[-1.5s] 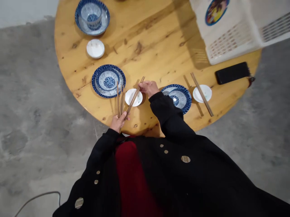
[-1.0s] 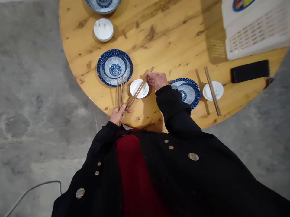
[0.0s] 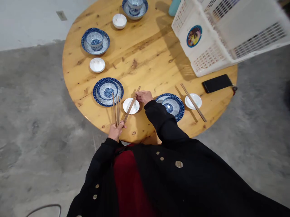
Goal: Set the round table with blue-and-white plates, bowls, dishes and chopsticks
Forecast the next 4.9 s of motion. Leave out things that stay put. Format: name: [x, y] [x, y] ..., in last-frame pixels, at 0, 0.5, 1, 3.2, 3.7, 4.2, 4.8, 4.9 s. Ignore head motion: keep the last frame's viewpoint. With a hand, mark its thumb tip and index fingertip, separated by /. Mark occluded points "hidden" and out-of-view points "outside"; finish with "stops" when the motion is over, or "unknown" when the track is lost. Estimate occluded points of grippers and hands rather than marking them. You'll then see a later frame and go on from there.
bunch of wooden chopsticks: [117, 111] [119, 111] [117, 111] [94, 112] [35, 107] [30, 94] [39, 59] [42, 58]
left hand: [126, 122]/[124, 123] [127, 122]/[126, 124] [123, 122]/[123, 124] [106, 122]/[103, 128] [55, 123]/[59, 133] [44, 110]/[49, 121] [47, 81]/[50, 93] [49, 80]/[51, 92]
right hand: [135, 93]/[137, 94] [133, 92]/[135, 94] [136, 90]/[137, 94] [69, 116]/[79, 120] [1, 93]/[19, 95] outside/[18, 80] [21, 27]/[33, 40] [31, 17]/[41, 30]

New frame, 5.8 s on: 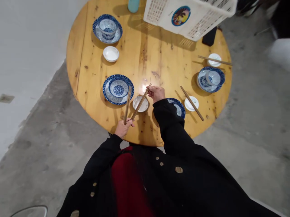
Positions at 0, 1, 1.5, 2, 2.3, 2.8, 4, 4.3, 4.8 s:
bunch of wooden chopsticks: [127, 106] [133, 105] [117, 108] [115, 110] [134, 124] [122, 129] [71, 77] [80, 69] [83, 61]
left hand: [133, 121]/[133, 125] [136, 118]/[137, 122] [120, 121]/[122, 126] [118, 124]/[120, 132] [131, 134]/[125, 142] [124, 134]/[120, 137] [70, 87]/[77, 89] [80, 77]/[85, 82] [82, 70]/[85, 74]
right hand: [147, 87]/[148, 88] [145, 87]/[145, 89] [154, 101]/[152, 102] [137, 126]/[135, 128] [130, 127]/[126, 125] [121, 132]/[119, 135] [58, 73]/[61, 79] [70, 66]/[70, 69] [73, 54]/[73, 58]

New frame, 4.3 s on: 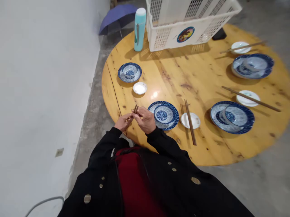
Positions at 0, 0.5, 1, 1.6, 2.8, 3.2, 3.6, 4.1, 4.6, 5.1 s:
bunch of wooden chopsticks: [135, 112] [132, 103] [132, 100] [137, 100] [140, 81] [139, 82] stops
left hand: [134, 118]/[135, 119] [130, 110]/[133, 112] [129, 107]/[132, 110] [130, 107]/[135, 109] [130, 95]/[131, 99] [130, 95]/[130, 99] [130, 95]/[130, 99] [129, 94]/[129, 98] [129, 93]/[128, 97] [127, 91]/[127, 95]
right hand: [133, 114]/[132, 115] [130, 103]/[129, 106] [129, 99]/[127, 101] [131, 97]/[130, 101] [142, 77]/[144, 79] [142, 78]/[144, 81] [143, 78]/[145, 81] [143, 79]/[145, 83] stops

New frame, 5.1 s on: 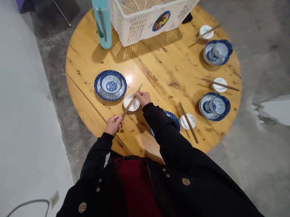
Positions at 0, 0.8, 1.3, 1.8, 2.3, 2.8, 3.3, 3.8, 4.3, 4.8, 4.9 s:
bunch of wooden chopsticks: [132, 102] [131, 105] [131, 105] [131, 105] [130, 102] [130, 102] [130, 102] [134, 93] [163, 111] [201, 132] [199, 129]
left hand: [123, 117]/[123, 121] [110, 120]/[111, 122] [109, 129]/[111, 129] [120, 123]/[119, 121] [119, 121]/[119, 120] [124, 117]/[120, 114] [112, 111]/[114, 112] [129, 106]/[121, 103] unknown
right hand: [135, 93]/[136, 97] [143, 101]/[141, 105] [142, 148]/[140, 148] [141, 148]/[139, 147] [140, 145]/[137, 145] [141, 145]/[138, 144] [153, 152]/[150, 149] [154, 165]/[150, 162] [182, 168]/[175, 164] [218, 156]/[211, 149] [211, 144]/[207, 138]

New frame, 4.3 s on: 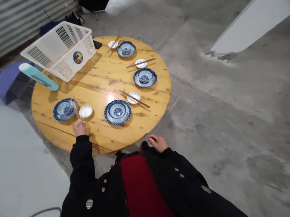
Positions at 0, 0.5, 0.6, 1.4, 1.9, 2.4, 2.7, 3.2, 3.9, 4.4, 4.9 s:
bunch of wooden chopsticks: [107, 107] [135, 104] [133, 103] [138, 81] [140, 61] [151, 53] [145, 54] [150, 48] [166, 1] [156, 3] [132, 11]
right hand: [150, 138]/[147, 139] [162, 111]/[160, 110] [153, 107]/[152, 105] [153, 97]/[152, 100] [159, 70]/[157, 74] [152, 61]/[152, 63] [158, 56]/[158, 62] [163, 53]/[160, 59] outside outside/[158, 1] [131, 2]/[132, 11]

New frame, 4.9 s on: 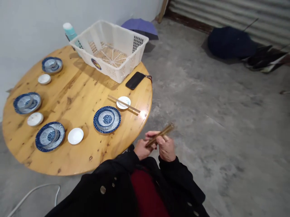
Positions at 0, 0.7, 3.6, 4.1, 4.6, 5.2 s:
bunch of wooden chopsticks: [159, 136] [118, 111] [145, 87] [143, 85] [135, 75] [130, 49]
left hand: [157, 145]/[153, 149] [127, 106]/[130, 111] unknown
right hand: [157, 134]/[151, 135] [135, 113]/[137, 114] [134, 88]/[139, 94] [134, 85]/[139, 92] [130, 75]/[136, 81] [135, 48]/[136, 54]

